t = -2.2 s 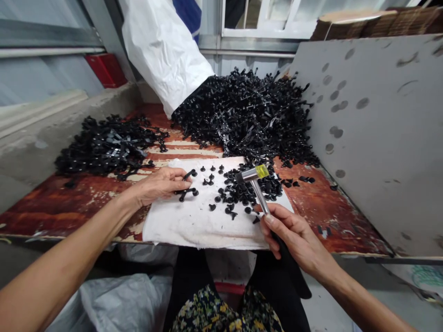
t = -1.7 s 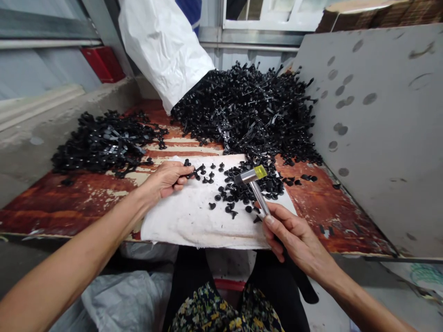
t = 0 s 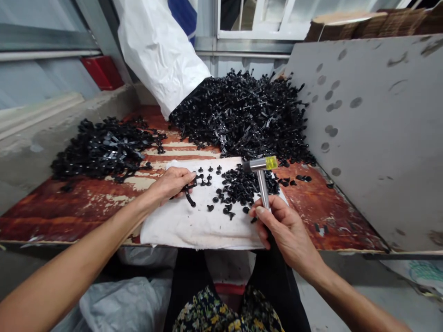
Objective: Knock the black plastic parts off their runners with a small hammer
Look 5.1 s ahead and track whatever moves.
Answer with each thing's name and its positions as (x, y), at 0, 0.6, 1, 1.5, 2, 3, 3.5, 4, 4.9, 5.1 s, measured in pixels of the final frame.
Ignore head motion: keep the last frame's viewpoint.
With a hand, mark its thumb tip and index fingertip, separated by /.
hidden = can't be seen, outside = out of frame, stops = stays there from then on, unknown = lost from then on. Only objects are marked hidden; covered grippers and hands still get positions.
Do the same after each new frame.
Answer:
small hammer with yellow tip: (267, 210) (267, 209) (267, 209) (246, 200) (236, 197) (240, 189) (262, 198) (307, 210) (313, 210) (314, 211)
branched black plastic part: (188, 189) (189, 189) (190, 191) (189, 191) (188, 192) (186, 194) (170, 188) hidden hidden hidden
left hand: (196, 175)/(191, 184) (197, 174)/(191, 185) (196, 176)/(192, 186) (197, 177)/(189, 187) (196, 181)/(192, 190) (194, 185)/(189, 194) (181, 180)/(174, 184) (166, 129)/(168, 133) (243, 123)/(238, 119) (256, 134)/(252, 129)
right hand: (255, 204)/(256, 208) (256, 204)/(256, 208) (255, 204)/(255, 207) (242, 201)/(225, 178) (232, 197)/(213, 177) (232, 193)/(215, 168) (256, 186)/(255, 168) (302, 195)/(307, 184) (313, 192)/(309, 183) (311, 194)/(310, 184)

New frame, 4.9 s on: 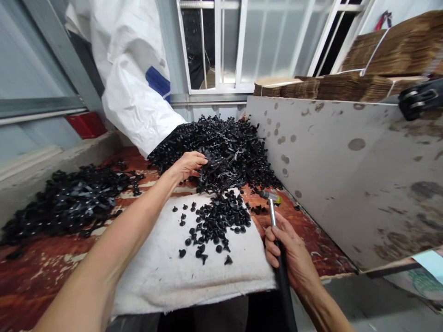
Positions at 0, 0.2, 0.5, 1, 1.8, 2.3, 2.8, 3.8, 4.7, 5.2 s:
small hammer with yellow tip: (276, 242) (277, 243) (280, 245) (280, 245) (259, 255) (220, 276) (196, 308) (228, 292) (207, 265) (242, 287)
branched black plastic part: hidden hidden (220, 178) (218, 177) (228, 256) (184, 264) (149, 281) (140, 287) (151, 302) (158, 293)
left hand: (209, 163)/(205, 160) (220, 172)/(217, 168) (223, 171)/(219, 171) (214, 170)/(218, 167) (214, 236)/(218, 226) (185, 254)/(196, 260) (161, 252)/(162, 253) (162, 276)/(163, 269) (176, 276)/(163, 292) (180, 274)/(167, 286)
right hand: (269, 224)/(272, 212) (268, 226)/(272, 214) (272, 225)/(276, 222) (273, 227)/(274, 222) (240, 237)/(253, 237) (201, 250)/(220, 248) (172, 293)/(188, 290) (220, 293)/(205, 259) (191, 257)/(194, 258) (226, 276)/(229, 274)

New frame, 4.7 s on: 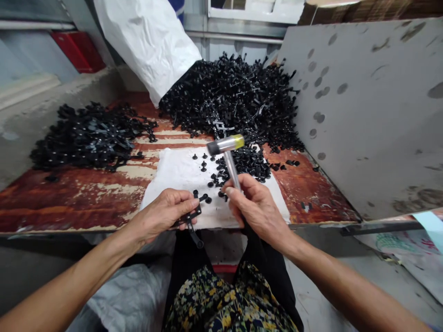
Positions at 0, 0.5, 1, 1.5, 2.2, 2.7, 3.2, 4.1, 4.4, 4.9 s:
small hammer with yellow tip: (239, 196) (265, 217) (264, 217) (263, 216) (247, 210) (263, 213) (255, 214) (234, 191) (247, 190) (264, 201)
branched black plastic part: (190, 217) (193, 213) (193, 213) (193, 213) (193, 210) (192, 211) (191, 211) (202, 196) (196, 190) (196, 185)
left hand: (212, 200)/(195, 213) (214, 200)/(197, 210) (214, 200)/(198, 211) (213, 202)/(198, 211) (206, 201)/(196, 209) (208, 202)/(195, 211) (205, 202)/(195, 211) (205, 193)/(197, 194) (204, 181)/(198, 185) (202, 178)/(198, 179)
right hand: (225, 188)/(226, 191) (252, 207)/(252, 209) (251, 207)/(251, 208) (252, 206)/(250, 208) (250, 219)/(229, 194) (255, 217)/(236, 187) (252, 221)/(231, 190) (218, 184)/(222, 188) (234, 182)/(236, 185) (254, 192)/(255, 195)

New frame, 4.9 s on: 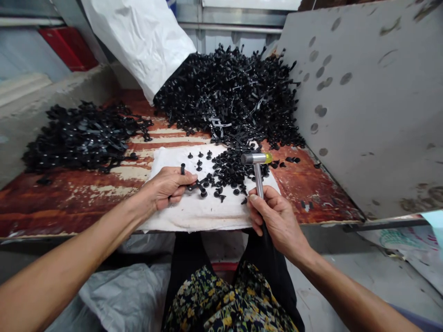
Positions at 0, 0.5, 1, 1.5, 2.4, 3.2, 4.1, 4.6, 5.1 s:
small hammer with yellow tip: (261, 202) (261, 202) (261, 202) (259, 203) (241, 195) (244, 189) (251, 188) (260, 191) (263, 191)
left hand: (197, 178)/(192, 179) (197, 178)/(190, 179) (197, 179)/(189, 179) (199, 178)/(192, 177) (202, 183)/(195, 178) (199, 181)/(193, 176) (198, 180)/(195, 181) (194, 168)/(194, 175) (198, 168)/(193, 176)
right hand: (249, 193)/(252, 196) (249, 195)/(250, 197) (249, 194)/(250, 198) (250, 196)/(244, 192) (241, 202)/(219, 176) (244, 194)/(222, 169) (246, 198)/(223, 171) (255, 184)/(246, 165) (256, 183)/(249, 166)

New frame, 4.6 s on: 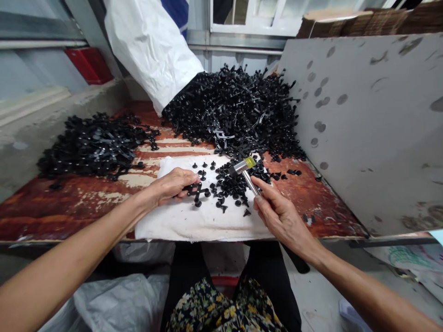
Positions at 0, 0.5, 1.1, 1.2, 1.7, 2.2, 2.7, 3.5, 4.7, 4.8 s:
small hammer with yellow tip: (263, 204) (266, 203) (265, 203) (265, 204) (265, 204) (266, 203) (266, 204) hidden (240, 177) (235, 183)
left hand: (199, 178)/(200, 185) (204, 178)/(198, 186) (206, 177)/(198, 185) (206, 178)/(198, 185) (201, 176)/(196, 186) (201, 176)/(197, 186) (201, 177)/(192, 186) stops

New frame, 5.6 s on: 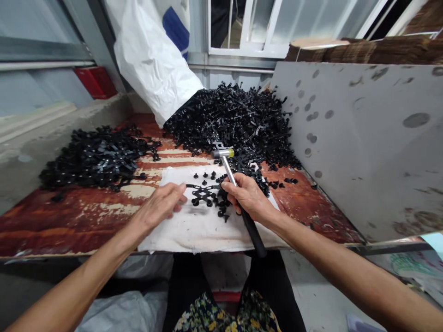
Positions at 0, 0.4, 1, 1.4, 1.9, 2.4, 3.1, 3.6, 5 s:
small hammer with yellow tip: (236, 190) (231, 198) (267, 204) (266, 204) (266, 205) (266, 205) (266, 205) (266, 204) (232, 187)
left hand: (192, 183)/(187, 196) (208, 186)/(204, 194) (202, 182)/(202, 190) (203, 183)/(202, 192) (202, 183)/(198, 192) (203, 183)/(197, 192) stops
right hand: (221, 184)/(226, 186) (218, 191)/(223, 194) (257, 194)/(258, 204) (257, 194)/(259, 204) (258, 194)/(260, 205) (258, 194)/(259, 204) (259, 194)/(258, 204) (259, 195)/(258, 204) (234, 190)/(215, 170)

